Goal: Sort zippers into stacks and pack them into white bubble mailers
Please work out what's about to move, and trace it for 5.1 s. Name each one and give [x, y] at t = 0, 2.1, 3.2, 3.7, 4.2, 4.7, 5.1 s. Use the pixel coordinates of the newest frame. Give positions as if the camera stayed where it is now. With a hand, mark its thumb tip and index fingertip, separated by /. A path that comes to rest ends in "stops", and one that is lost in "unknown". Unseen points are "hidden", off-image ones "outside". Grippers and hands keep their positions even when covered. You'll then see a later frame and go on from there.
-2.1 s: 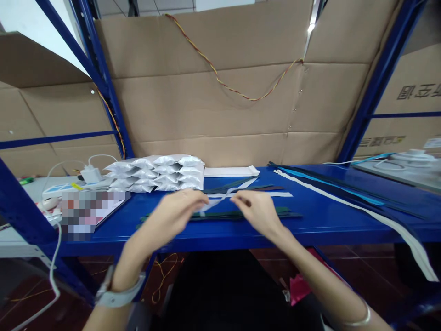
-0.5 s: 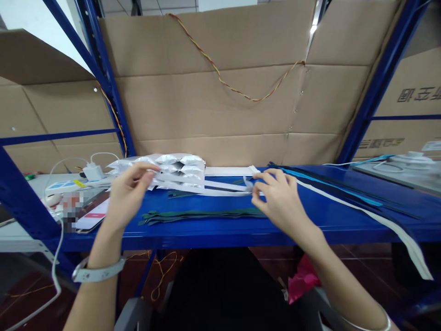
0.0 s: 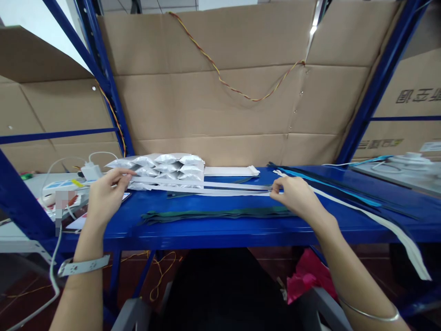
white zipper: [201, 188] [221, 216] stops
dark green zipper: [219, 188] [219, 188] [218, 191] [228, 195] [203, 175] [198, 200] [179, 201]
right hand: [276, 190]/[276, 196] [286, 195]/[294, 205] [250, 206]/[249, 209] [225, 208]/[227, 215] [274, 179]/[274, 183] [260, 198]/[264, 207] [243, 188]/[248, 212]

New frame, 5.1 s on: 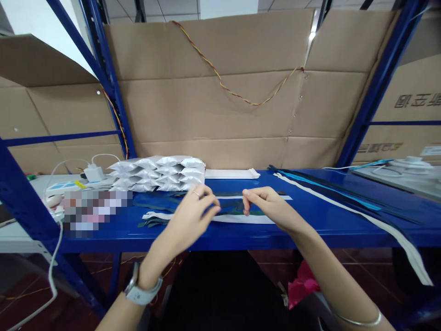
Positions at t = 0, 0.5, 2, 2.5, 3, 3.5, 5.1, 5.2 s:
dark green zipper: [181, 202] [185, 206] [214, 196] [219, 215] stops
dark green zipper: [225, 193] [225, 193] [225, 193] [225, 193] [225, 193] [228, 199] [205, 188] [200, 200]
left hand: [215, 205]/[216, 207] [231, 213]/[225, 221] [138, 200]/[138, 204] unknown
right hand: [243, 191]/[248, 214] [232, 204]/[243, 215] [286, 194]/[288, 197] [281, 200]/[275, 188] [279, 201]/[274, 190] [223, 210]/[219, 217] [278, 190]/[280, 195] [270, 195]/[272, 200]

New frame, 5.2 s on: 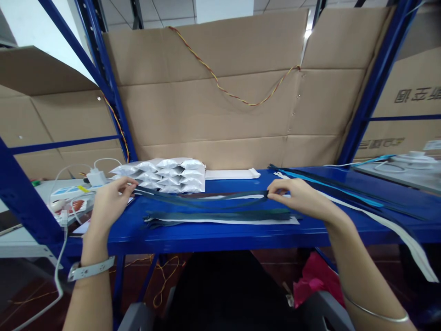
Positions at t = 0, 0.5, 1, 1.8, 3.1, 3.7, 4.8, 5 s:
dark green zipper: [201, 201] [210, 210] [225, 210] [221, 183] [222, 216] stops
brown zipper: [229, 194] [229, 194] [229, 194] [229, 194] [229, 194] [231, 194] [232, 199] [220, 191]
left hand: [136, 186]/[138, 187] [212, 204]/[211, 211] [225, 211]/[225, 215] [155, 184]/[152, 186] [180, 198]/[182, 198] [182, 191]/[184, 191] [219, 201]/[220, 205] [181, 181]/[179, 183]
right hand: [270, 194]/[272, 200] [245, 196]/[249, 213] [233, 209]/[238, 210] [286, 181]/[296, 187] [291, 193]/[293, 192] [284, 197]/[286, 195] [233, 212]/[234, 218] [253, 198]/[253, 203]

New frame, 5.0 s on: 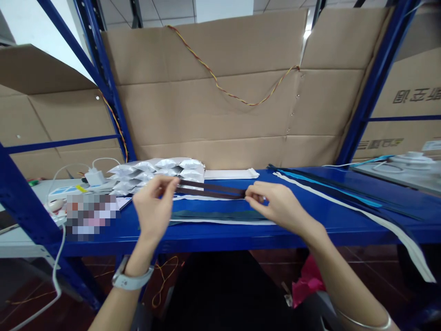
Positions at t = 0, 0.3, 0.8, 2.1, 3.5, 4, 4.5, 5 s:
brown zipper: [217, 191] [197, 184] [192, 203] [228, 178] [216, 216] stops
white zipper: [229, 200] [229, 200] [229, 200] [229, 200] [231, 198] [226, 212] [218, 211] [191, 193]
left hand: [178, 181]/[177, 183] [120, 175]/[117, 174] [177, 184]/[179, 182] [152, 189]/[151, 192] [175, 197]/[176, 200] [202, 193]/[210, 190] [209, 197]/[213, 189] [114, 180]/[114, 175]
right hand: [250, 198]/[250, 203] [274, 192]/[277, 197] [250, 192]/[255, 208] [301, 170]/[307, 188] [280, 198]/[277, 196] [231, 216]/[233, 221] [222, 217]/[227, 226] [269, 198]/[273, 203]

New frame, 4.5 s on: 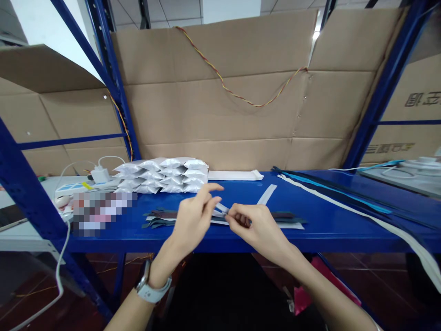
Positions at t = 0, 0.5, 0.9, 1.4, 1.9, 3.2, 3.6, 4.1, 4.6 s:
white zipper: [225, 211] [197, 192] [197, 205] [188, 207] [188, 208] [222, 214] [219, 229] hidden hidden
stack of zippers: [221, 221] [221, 221] [221, 221] [221, 221] [221, 221] [221, 221] [221, 234] [240, 196] [256, 187]
left hand: [215, 197]/[219, 189] [120, 177]/[120, 172] [161, 180]/[161, 180] [228, 211]/[228, 216] [226, 210]/[224, 214] [204, 223]/[207, 204] [205, 242]/[206, 224] [218, 212]/[222, 206] [243, 216]/[247, 196]
right hand: [228, 218]/[233, 227] [275, 200]/[279, 205] [253, 192]/[257, 208] [235, 199]/[238, 220] [235, 201]/[237, 220] [226, 226]/[221, 199] [224, 242]/[227, 228] [242, 202]/[242, 206] [237, 186]/[244, 189]

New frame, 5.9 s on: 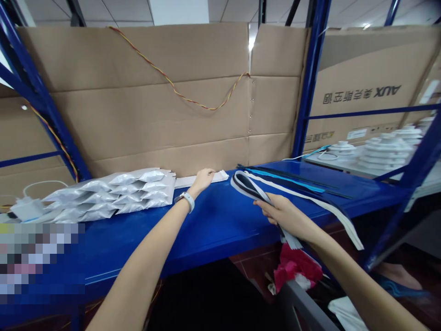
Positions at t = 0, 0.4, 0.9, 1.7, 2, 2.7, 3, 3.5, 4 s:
stack of zippers: [262, 197] [268, 186] [292, 190] [195, 239] [192, 239] [195, 236] [194, 238] hidden hidden
white bubble mailer: [200, 179] [200, 178] [216, 189] [144, 252] [142, 255] [147, 252] [146, 253] [148, 253] [148, 236]
left hand: [218, 172]/[219, 175] [216, 177]/[213, 175] [233, 187]/[232, 187] [175, 242]/[175, 238] [179, 249]/[183, 236] [178, 240]/[186, 232] [181, 242]/[187, 228] [181, 234]/[190, 232] [162, 216]/[167, 206]
right hand: [256, 201]/[257, 207] [262, 194]/[260, 198] [281, 196]/[289, 201] [200, 245]/[204, 246] [203, 246]/[195, 246] [210, 236]/[199, 236] [197, 245]/[188, 239] [196, 243]/[189, 247] [204, 216]/[204, 193]

